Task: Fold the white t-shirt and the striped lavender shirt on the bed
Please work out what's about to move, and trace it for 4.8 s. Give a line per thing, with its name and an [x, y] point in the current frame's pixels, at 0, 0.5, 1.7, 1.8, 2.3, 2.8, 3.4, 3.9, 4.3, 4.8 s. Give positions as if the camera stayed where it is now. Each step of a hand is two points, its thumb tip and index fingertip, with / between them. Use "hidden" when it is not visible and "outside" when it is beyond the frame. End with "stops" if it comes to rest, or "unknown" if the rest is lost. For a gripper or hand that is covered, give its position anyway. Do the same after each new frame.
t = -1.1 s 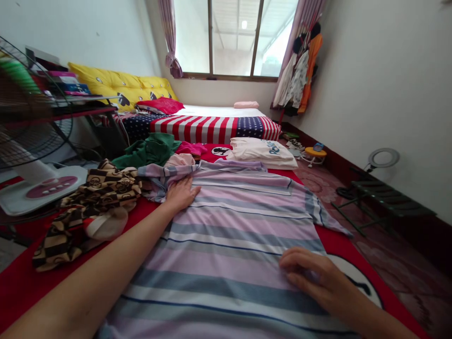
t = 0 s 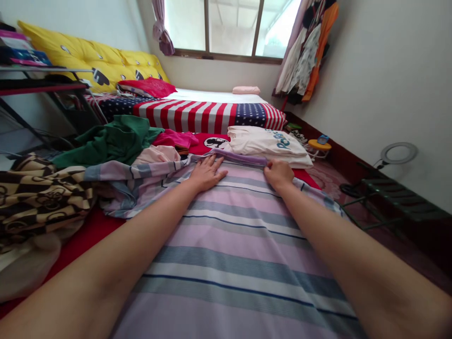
striped lavender shirt: [239, 231] [236, 236] [236, 236] [236, 236] [236, 236] [236, 236] [234, 234] [240, 238] [245, 241] [246, 246]
left hand: [227, 171]/[223, 158] [220, 214]/[223, 190] [149, 241]/[160, 230] [148, 246]/[157, 235] [150, 247]/[159, 237] [113, 209]/[110, 199] [124, 192]/[116, 193] unknown
right hand: [268, 166]/[268, 166] [262, 205]/[265, 184] [236, 327]/[222, 280] [233, 333]/[221, 282] [236, 332]/[224, 284] [236, 324]/[225, 281] [238, 329]/[225, 285] [240, 330]/[226, 285] [241, 333]/[227, 287] [248, 287]/[237, 258]

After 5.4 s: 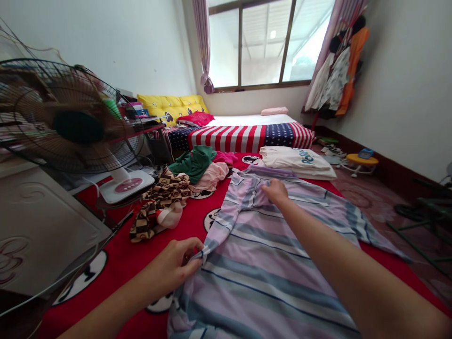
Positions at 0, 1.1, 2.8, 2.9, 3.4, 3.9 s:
striped lavender shirt: [272, 241] [289, 233] [289, 219] [289, 219] [297, 222] [294, 227]
left hand: [204, 261]/[204, 261] [264, 211]/[256, 195] [266, 212]/[261, 199] stops
right hand: [262, 187]/[266, 187] [296, 194]/[292, 184] [247, 169]/[248, 168] [250, 168]/[250, 168] [270, 182]/[274, 183] [290, 183]/[293, 183]

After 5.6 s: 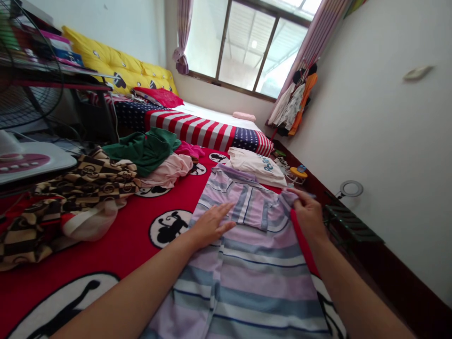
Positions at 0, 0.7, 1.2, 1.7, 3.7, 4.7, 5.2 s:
striped lavender shirt: hidden [240, 257] [237, 257] [234, 240] [232, 228] [235, 227] [233, 231]
left hand: [234, 224]/[235, 206] [227, 217]/[221, 198] [226, 186]/[228, 178] [218, 192]/[216, 176] [237, 206]/[237, 197] [233, 206]/[234, 196] [231, 204]/[231, 194]

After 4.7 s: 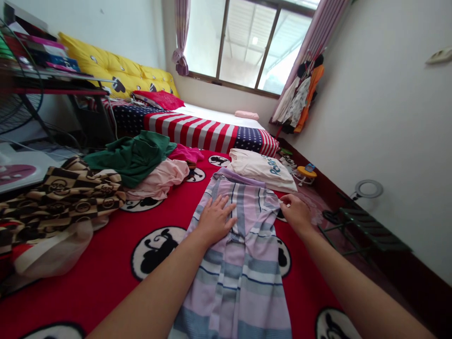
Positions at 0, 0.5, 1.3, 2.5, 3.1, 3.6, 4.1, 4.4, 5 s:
striped lavender shirt: [239, 243] [236, 251] [238, 253] [232, 274] [230, 296] [233, 316] outside [240, 242] [242, 260]
left hand: [236, 219]/[237, 206] [233, 216]/[233, 204] [233, 212]/[232, 201] [226, 217]/[233, 209] outside outside unknown
right hand: [282, 206]/[280, 202] [278, 241]/[272, 232] [279, 244]/[275, 233] [264, 249]/[259, 239] outside outside outside [271, 224]/[266, 227] [276, 305]/[262, 276]

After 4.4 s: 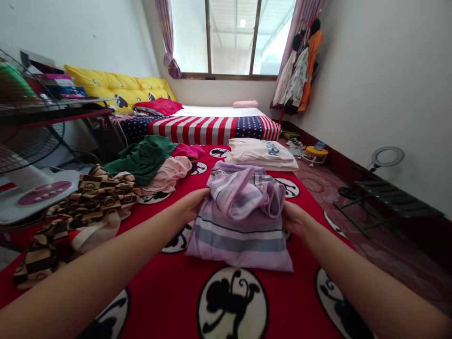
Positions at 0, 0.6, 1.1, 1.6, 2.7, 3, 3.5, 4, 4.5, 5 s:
striped lavender shirt: [242, 218] [241, 229] [238, 245] [237, 240] [232, 243] [233, 242] [238, 239] stops
left hand: [221, 192]/[225, 199] [210, 257]/[215, 247] [207, 209]/[204, 209] [221, 197]/[218, 197] [218, 178]/[223, 191] [229, 196]/[230, 184] [212, 192]/[206, 176] [216, 189]/[217, 186] [233, 197]/[230, 181] [236, 197]/[234, 196]
right hand: [267, 199]/[262, 202] [269, 258]/[260, 241] [263, 223]/[262, 214] [231, 215]/[236, 211] [234, 186]/[233, 186] [236, 186]/[233, 180] [258, 189]/[257, 185] [277, 204]/[283, 210] [254, 200]/[257, 200] [241, 205]/[241, 196]

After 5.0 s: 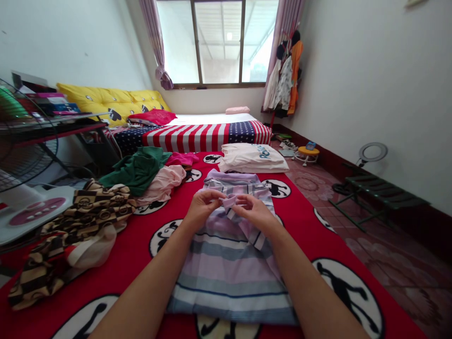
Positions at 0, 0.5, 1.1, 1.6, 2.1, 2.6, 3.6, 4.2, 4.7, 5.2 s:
striped lavender shirt: [233, 243] [233, 243] [233, 244] [232, 244] [233, 243] [233, 243] [234, 238] [234, 225] stops
left hand: [228, 200]/[226, 199] [229, 201]/[232, 188] [236, 209]/[236, 209] [231, 195]/[234, 191] [205, 199]/[197, 194] [207, 200]/[202, 191] [209, 185]/[205, 169] [207, 193]/[203, 178] [181, 275]/[179, 273] [165, 268]/[164, 271]
right hand: [233, 207]/[234, 199] [234, 205]/[231, 197] [242, 200]/[241, 197] [241, 201]/[241, 205] [254, 203]/[255, 194] [258, 202]/[267, 189] [261, 185]/[258, 179] [260, 206]/[256, 200] [280, 279]/[272, 278] [302, 276]/[289, 279]

